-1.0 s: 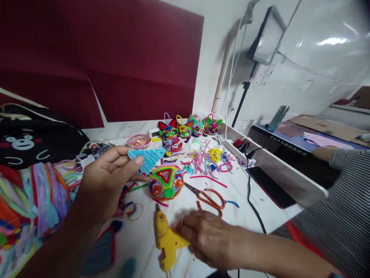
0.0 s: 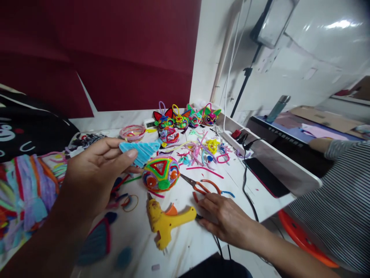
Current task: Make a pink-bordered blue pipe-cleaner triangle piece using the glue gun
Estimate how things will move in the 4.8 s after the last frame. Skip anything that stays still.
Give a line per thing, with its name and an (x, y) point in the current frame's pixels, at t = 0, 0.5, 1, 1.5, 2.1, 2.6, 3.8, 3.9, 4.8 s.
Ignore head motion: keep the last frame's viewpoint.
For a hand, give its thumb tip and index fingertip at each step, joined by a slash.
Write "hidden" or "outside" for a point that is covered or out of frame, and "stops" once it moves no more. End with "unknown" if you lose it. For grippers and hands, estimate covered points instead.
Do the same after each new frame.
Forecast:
blue pipe-cleaner triangle: (142, 152) (143, 153) (144, 154) (140, 152) (132, 146) (148, 157) (158, 161) stops
yellow glue gun: (165, 222) (165, 222) (165, 222) (161, 225) (191, 214) (184, 206) (171, 206) stops
left hand: (138, 153)/(131, 148) (141, 155)/(133, 149) (141, 155)/(134, 150) (137, 154)/(129, 147) (128, 148)/(120, 143) (138, 154)/(139, 154) (145, 165)/(149, 162) (146, 165)/(149, 162) (146, 164)/(146, 161)
right hand: (201, 223)/(194, 204) (200, 191)/(197, 188) (200, 191)/(199, 189) (174, 234)/(166, 214) (196, 226)/(186, 208) (182, 229)/(176, 195) (176, 218)/(174, 202) (177, 218)/(174, 202) (180, 217)/(179, 205)

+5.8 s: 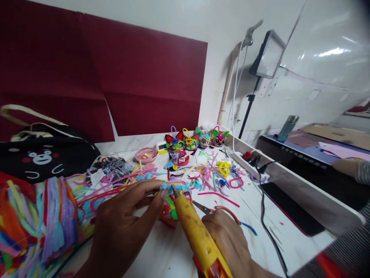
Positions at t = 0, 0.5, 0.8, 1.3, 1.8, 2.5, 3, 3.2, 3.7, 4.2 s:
blue pipe-cleaner triangle: (175, 188) (172, 187) (169, 185) (165, 183) (166, 183) (178, 188) (176, 187) (173, 186) (165, 183) (166, 184)
yellow glue gun: (199, 239) (201, 236) (204, 234) (206, 231) (205, 231) (196, 240) (199, 239) (209, 234) (214, 232) (214, 230)
left hand: (167, 191)/(165, 189) (164, 190)/(161, 187) (161, 189)/(158, 184) (156, 189)/(153, 183) (156, 187)/(154, 183) (166, 195)/(167, 187) (164, 193)/(165, 187) unknown
right hand: (205, 250)/(199, 238) (204, 244)/(198, 237) (205, 248)/(201, 238) (207, 246)/(202, 234) (205, 247)/(201, 235) (206, 254)/(200, 239) (202, 255)/(199, 236) (211, 252)/(205, 237) (213, 246)/(205, 231) (211, 241)/(204, 227)

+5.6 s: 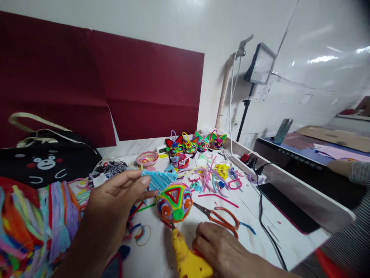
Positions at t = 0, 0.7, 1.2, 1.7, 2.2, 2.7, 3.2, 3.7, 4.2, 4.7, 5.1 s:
blue pipe-cleaner triangle: (158, 180) (163, 183) (173, 189) stops
yellow glue gun: (189, 262) outside stops
left hand: (151, 178)/(145, 174) (157, 182)/(150, 178) (166, 184)/(160, 181) (169, 187)/(164, 184) (170, 188)/(165, 188) (169, 187)/(164, 185) (170, 187)/(165, 186) (167, 189)/(162, 187) (171, 188)/(166, 186) stops
right hand: outside/(196, 256) outside/(190, 270) (191, 196)/(191, 183) (191, 191)/(190, 194) (190, 192)/(194, 198) (188, 195)/(190, 196) (188, 197)/(189, 193) (190, 190)/(191, 196) (190, 192)/(191, 197) (189, 192)/(187, 194) (187, 197)/(186, 191)

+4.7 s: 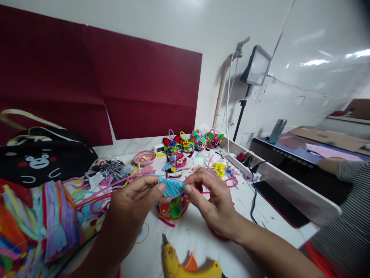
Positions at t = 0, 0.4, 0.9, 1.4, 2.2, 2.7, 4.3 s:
blue pipe-cleaner triangle: (172, 188) (173, 187) (169, 185) (165, 180) (162, 177) (169, 182) (164, 179)
yellow glue gun: (180, 271) (180, 271) (180, 271) (180, 271) (187, 262) (179, 242) (192, 235)
left hand: (169, 184)/(164, 184) (168, 184)/(163, 183) (162, 181)/(157, 181) (160, 177)/(155, 177) (156, 176)/(152, 175) (157, 185)/(157, 182) (154, 184)/(153, 179)
right hand: (187, 189)/(185, 190) (185, 193)/(184, 188) (205, 197)/(204, 185) (204, 248)/(196, 242) outside/(197, 262) outside/(181, 233) (197, 263)/(193, 232)

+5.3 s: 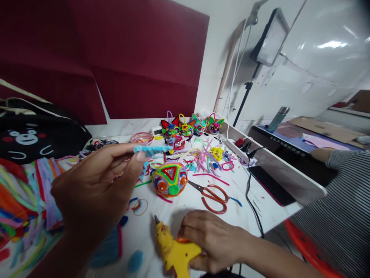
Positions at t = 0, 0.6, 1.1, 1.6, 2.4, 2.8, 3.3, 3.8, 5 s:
blue pipe-cleaner triangle: hidden (162, 155) (167, 161) (171, 165) (171, 167) (170, 167) (168, 166) (165, 165) (163, 164)
long pink pipe cleaner: (211, 175) (206, 175) (198, 166) (181, 155) (177, 158) stops
right hand: (185, 274)/(178, 242) (204, 175)/(199, 175) (202, 168)/(201, 170) (186, 160)/(180, 160) (184, 164)/(176, 162) (182, 165)/(175, 164) (184, 166)/(173, 161) (188, 170)/(178, 163) (185, 170)/(177, 166)

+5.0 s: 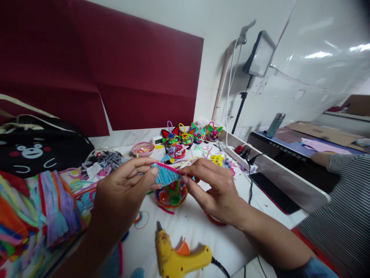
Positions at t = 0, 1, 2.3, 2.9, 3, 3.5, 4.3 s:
blue pipe-cleaner triangle: (165, 175) (166, 175) (163, 174) (161, 173) (161, 173) (149, 165) (145, 163)
long pink pipe cleaner: (179, 172) (182, 170) (178, 168) (177, 166) (177, 166) (165, 158) (161, 153)
left hand: (159, 169)/(155, 163) (158, 170)/(153, 163) (157, 167)/(151, 162) (156, 167)/(149, 161) (155, 166)/(148, 160) (141, 159)/(135, 154) (135, 156)/(125, 152)
right hand: (186, 180)/(179, 177) (183, 176)/(179, 175) (180, 172)/(176, 172) (179, 170)/(174, 170) (178, 171)/(173, 170) (167, 162)/(161, 160) (160, 158)/(154, 155)

